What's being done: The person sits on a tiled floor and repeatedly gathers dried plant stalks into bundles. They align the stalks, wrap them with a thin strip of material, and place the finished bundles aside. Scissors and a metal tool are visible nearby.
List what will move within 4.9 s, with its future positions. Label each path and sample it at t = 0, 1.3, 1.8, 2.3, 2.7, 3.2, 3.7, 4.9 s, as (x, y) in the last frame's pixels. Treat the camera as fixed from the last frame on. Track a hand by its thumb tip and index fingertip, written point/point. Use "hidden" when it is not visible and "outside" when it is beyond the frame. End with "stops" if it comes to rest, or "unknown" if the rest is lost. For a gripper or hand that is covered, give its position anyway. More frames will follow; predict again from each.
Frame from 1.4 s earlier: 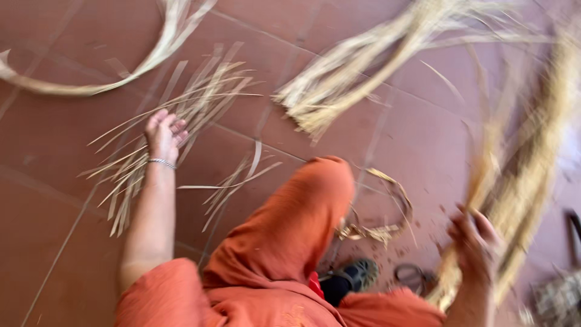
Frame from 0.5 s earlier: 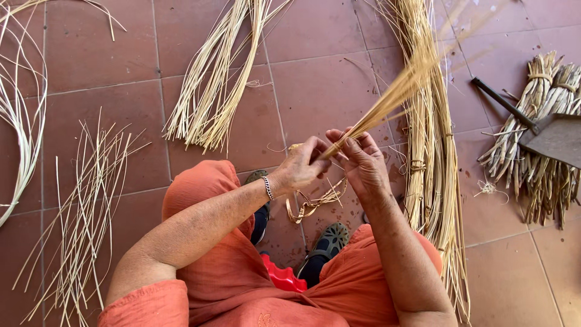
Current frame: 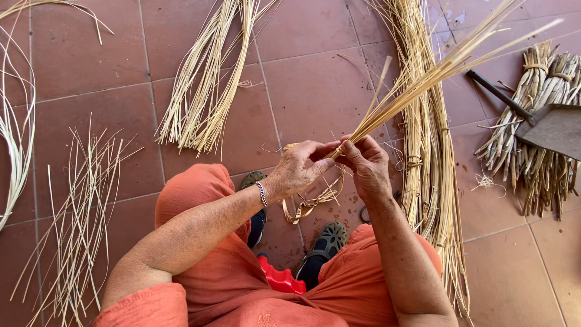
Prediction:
short bundle of dried stalks: (409, 94) (364, 116) (360, 113) (342, 112) (319, 116) (287, 101) (249, 95) (304, 100)
left hand: (331, 162)/(331, 152) (320, 161)/(321, 160) (320, 167)/(322, 169) (323, 177)/(320, 174) (326, 154)/(321, 149) (298, 116)/(305, 128) (246, 80)/(258, 90) (312, 125)/(315, 130)
right hand: (347, 142)/(341, 137) (335, 151)/(333, 150) (338, 152)/(335, 152) (334, 152)/(330, 151) (326, 160)/(321, 154) (314, 164)/(306, 175) (323, 191)/(326, 202) (317, 158)/(304, 155)

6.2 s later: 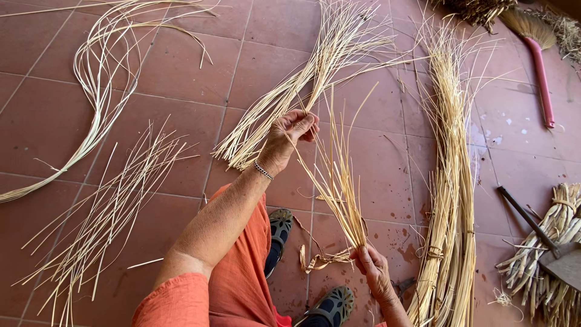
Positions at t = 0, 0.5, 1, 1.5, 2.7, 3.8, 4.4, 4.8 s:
short bundle of dried stalks: (343, 200) (338, 207) (349, 204) (361, 197) (345, 140) (168, 175) (191, 228) (191, 231)
left hand: (311, 117)/(317, 120) (309, 116)/(313, 117) (304, 118)/(309, 124) (300, 119)/(301, 112) (365, 165)/(367, 156) (171, 206)/(172, 207) (195, 254)/(182, 242) (184, 251)/(181, 246)
right hand: (363, 246)/(353, 257) (361, 250)/(352, 262) (367, 250)/(355, 256) (370, 246)/(357, 251) (400, 218)/(363, 201) (415, 218)/(393, 220) (372, 202)/(360, 209) (370, 207)/(361, 212)

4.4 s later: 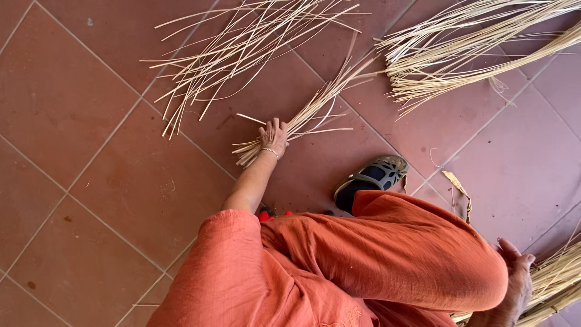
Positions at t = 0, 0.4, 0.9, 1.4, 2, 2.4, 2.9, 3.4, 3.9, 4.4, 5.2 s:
short bundle of dried stalks: (302, 118) (300, 120) (360, 119) stops
left hand: (290, 142)/(284, 122) (282, 131)/(280, 125) (325, 127)/(322, 113) (537, 317)/(566, 310) outside outside (469, 326)/(488, 324) outside outside outside outside
right hand: (535, 258)/(502, 244) (529, 263)/(504, 251) (576, 311)/outside outside/(575, 234) outside outside (408, 324)/outside outside outside outside outside

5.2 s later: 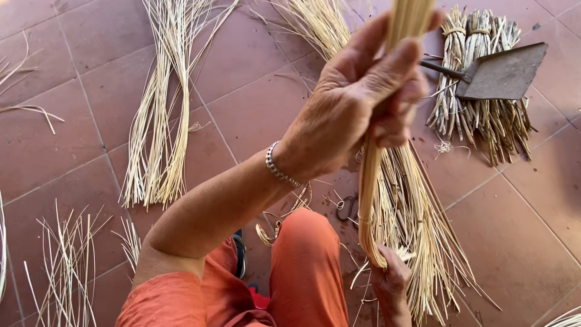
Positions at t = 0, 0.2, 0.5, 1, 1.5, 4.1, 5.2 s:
long tied bundle of pale stalks: (374, 145) (376, 144) (304, 113) (423, 85) (237, 162) (5, 70) (24, 86)
left hand: (399, 46)/(428, 18) (416, 16)/outside (294, 39)/(286, 39) (372, 165)/(375, 138) (158, 200)/(144, 195) (128, 195)/(141, 195) (117, 165)/(111, 160)
right hand: (373, 254)/(379, 245) (370, 239)/(370, 233) (350, 222)/(348, 221) (412, 89)/(387, 94) (421, 120)/(363, 108) unknown

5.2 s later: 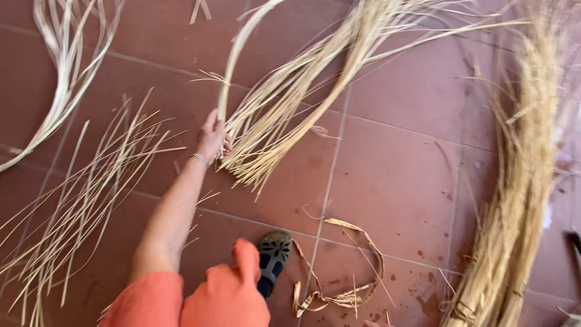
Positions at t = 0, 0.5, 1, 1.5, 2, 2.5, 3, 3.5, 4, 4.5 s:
long tied bundle of pale stalks: (232, 59) (202, 72) (236, 58) (349, 177) stops
left hand: (224, 122)/(223, 108) (207, 127)/(209, 111) (214, 140)/(211, 123) (232, 167)/(233, 152) (287, 240)/(296, 230) (315, 308)/(331, 298) outside/(339, 318) outside outside outside

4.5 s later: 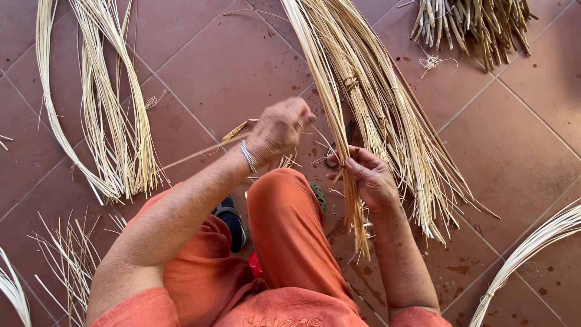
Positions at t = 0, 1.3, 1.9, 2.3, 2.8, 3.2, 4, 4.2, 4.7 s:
long tied bundle of pale stalks: (327, 91) hidden (349, 71) (327, 80) (292, 115) (290, 143) (291, 105) (301, 112) (310, 118)
single dried stalk: (207, 151) (100, 227) hidden hidden hidden hidden hidden hidden hidden
left hand: (314, 116)/(303, 121) (75, 253)/(82, 261) (155, 273)/(147, 270) (120, 169)/(119, 157) (274, 115)/(265, 113) (277, 114)/(274, 120) (306, 130)/(307, 127) (316, 139)/(313, 127) (314, 132)/(316, 131)
right hand: (349, 160)/(340, 148) (369, 89)/(368, 85) (376, 127)/(375, 132) (374, 154)/(363, 151) (349, 185)/(350, 179) (352, 191)/(352, 197) (358, 221)/(356, 217) (350, 210)/(351, 197) (337, 170)/(336, 166)

